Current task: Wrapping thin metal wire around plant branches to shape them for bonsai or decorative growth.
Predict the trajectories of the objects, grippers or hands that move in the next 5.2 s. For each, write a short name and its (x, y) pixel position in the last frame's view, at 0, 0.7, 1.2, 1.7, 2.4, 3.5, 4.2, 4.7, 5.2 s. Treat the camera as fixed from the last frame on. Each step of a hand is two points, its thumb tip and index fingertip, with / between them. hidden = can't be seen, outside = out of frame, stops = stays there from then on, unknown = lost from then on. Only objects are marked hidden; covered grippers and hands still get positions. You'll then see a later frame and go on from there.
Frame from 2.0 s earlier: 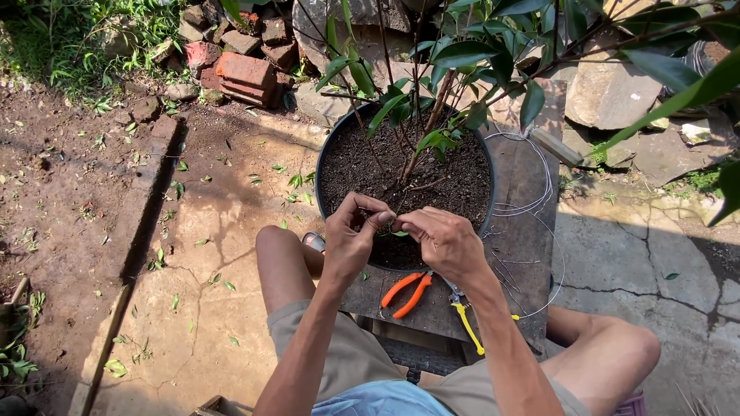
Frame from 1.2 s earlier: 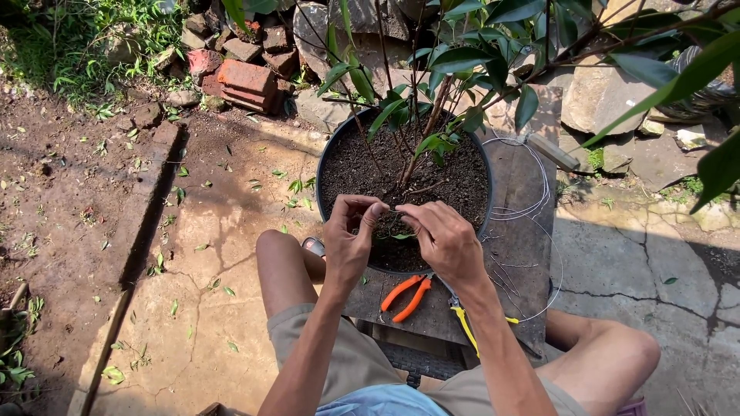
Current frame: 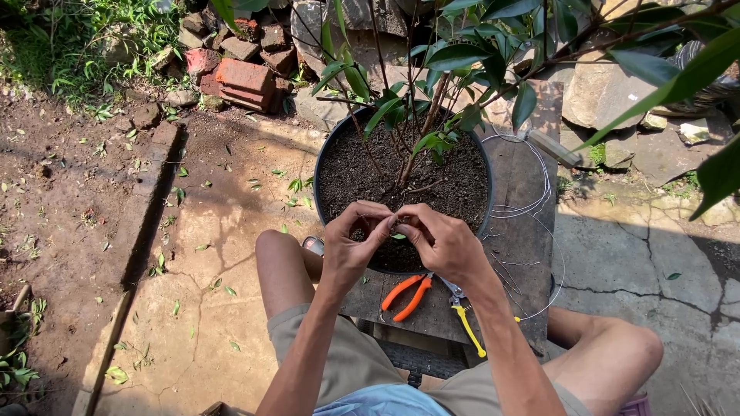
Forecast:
right hand: (400, 226)/(396, 217) (410, 218)/(400, 222) (405, 219)/(400, 220) (406, 228)/(403, 237) (400, 223)/(403, 229) (406, 217)/(403, 223) (410, 220)/(405, 233) (400, 218)/(402, 229) (402, 215)/(396, 223)

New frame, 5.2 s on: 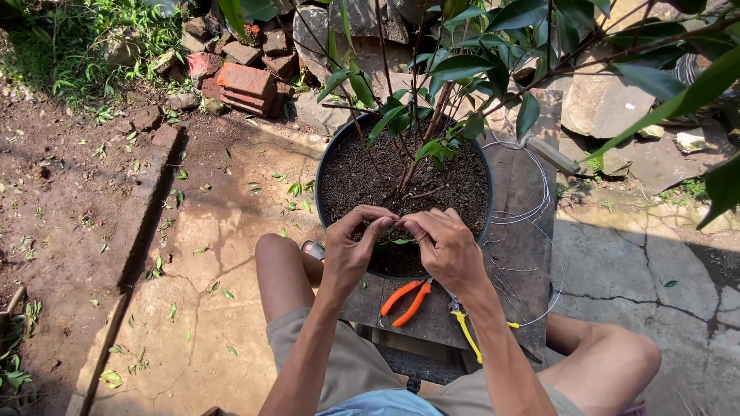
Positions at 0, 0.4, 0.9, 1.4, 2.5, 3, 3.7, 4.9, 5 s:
left hand: (390, 216)/(393, 219) (382, 214)/(384, 214) (383, 213)/(386, 208) (396, 222)/(396, 219) stops
right hand: (405, 220)/(399, 228) (407, 220)/(401, 225) (409, 222)/(401, 228) (405, 223)/(398, 227) (411, 226)/(407, 233) (404, 230)/(401, 235) (413, 229)/(411, 249) (410, 221)/(403, 230) (410, 218)/(404, 229)

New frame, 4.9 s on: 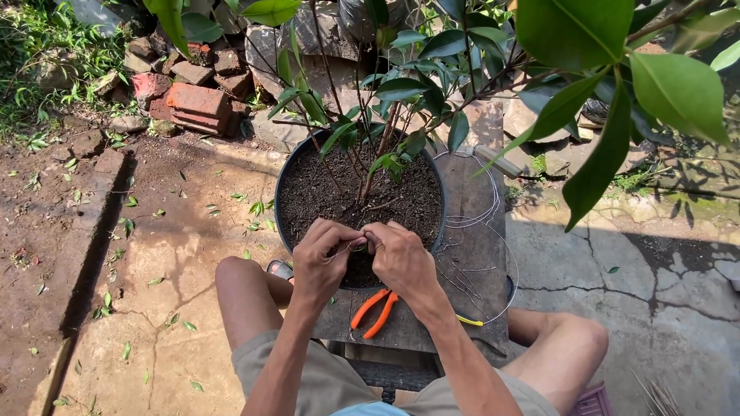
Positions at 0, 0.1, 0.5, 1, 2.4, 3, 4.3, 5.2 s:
left hand: (361, 237)/(359, 241) (359, 235)/(358, 238) (351, 231)/(349, 235) (350, 227)/(352, 229) (355, 235)/(356, 238) (350, 231)/(353, 235) (349, 232)/(347, 234) (352, 230)/(345, 234)

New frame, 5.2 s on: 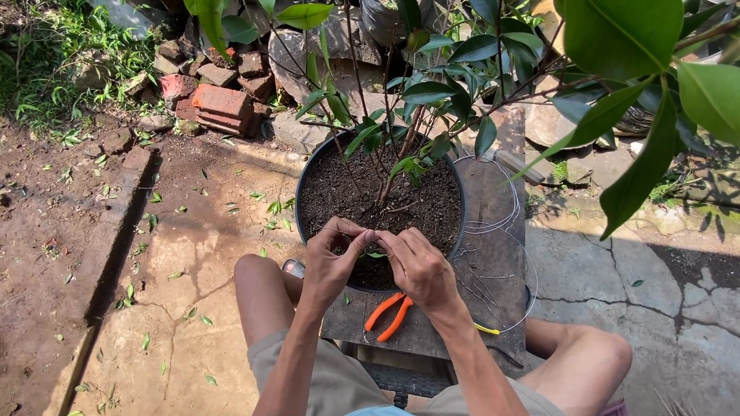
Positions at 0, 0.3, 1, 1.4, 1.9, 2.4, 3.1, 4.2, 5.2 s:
short piece of thin metal wire: (375, 235) (367, 237) (377, 233) (370, 231) (373, 231) (372, 228) (382, 248) (375, 235) (370, 240)
left hand: (371, 232)/(364, 236) (363, 231)/(361, 238) (367, 229)/(367, 234) (352, 223)/(355, 229) (360, 227)/(358, 231) (359, 225)/(358, 227) (385, 250)/(382, 256) (372, 237)/(367, 243) (361, 226)/(359, 231)
right hand: (381, 241)/(379, 237) (377, 245)/(376, 241) (384, 234)/(377, 232) (386, 236)/(377, 233) (388, 236)/(379, 235) (386, 237)/(378, 224) (393, 231)/(385, 233) (395, 230)/(384, 226) (392, 243)/(382, 243)

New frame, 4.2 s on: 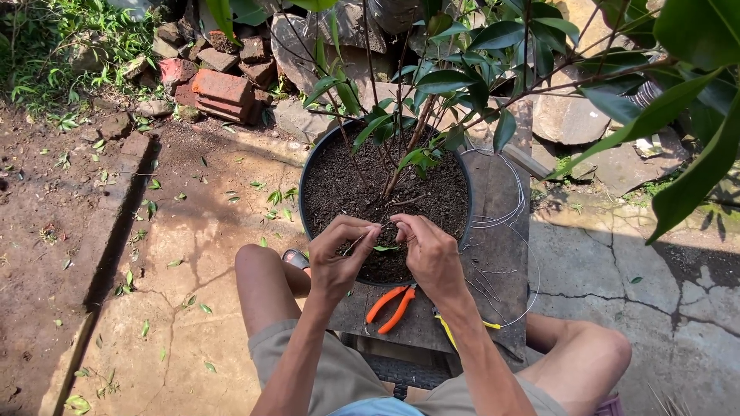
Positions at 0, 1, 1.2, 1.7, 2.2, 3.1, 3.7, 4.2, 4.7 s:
left hand: (378, 230)/(374, 236) (367, 219)/(365, 224) (362, 217)/(361, 222) stops
right hand: (401, 224)/(390, 219) (397, 236)/(387, 236) (393, 243)/(382, 245) (384, 233)/(382, 232) (381, 238)/(379, 244) (383, 237)/(374, 231) (390, 240)/(376, 241) (386, 237)/(377, 234) (391, 234)/(382, 229)

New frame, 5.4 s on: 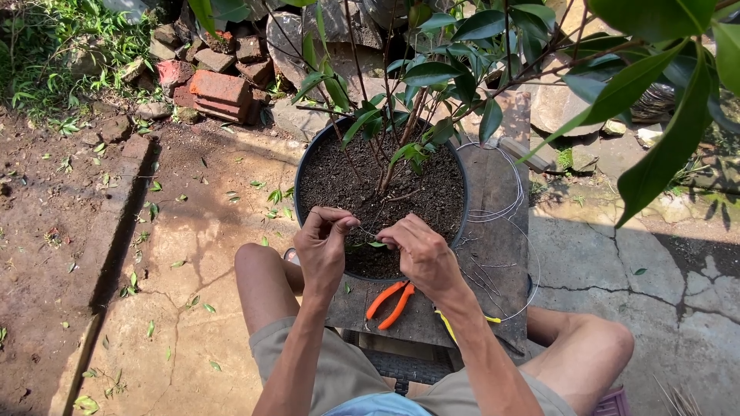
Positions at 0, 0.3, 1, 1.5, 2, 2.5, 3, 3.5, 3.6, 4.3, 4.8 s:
right hand: (388, 235)/(380, 240) (380, 232)/(373, 227) (386, 232)/(377, 224) (390, 232)/(379, 221) (392, 235)/(377, 229) (373, 236)/(371, 230) (379, 230)/(378, 236) (382, 232)/(378, 234) stops

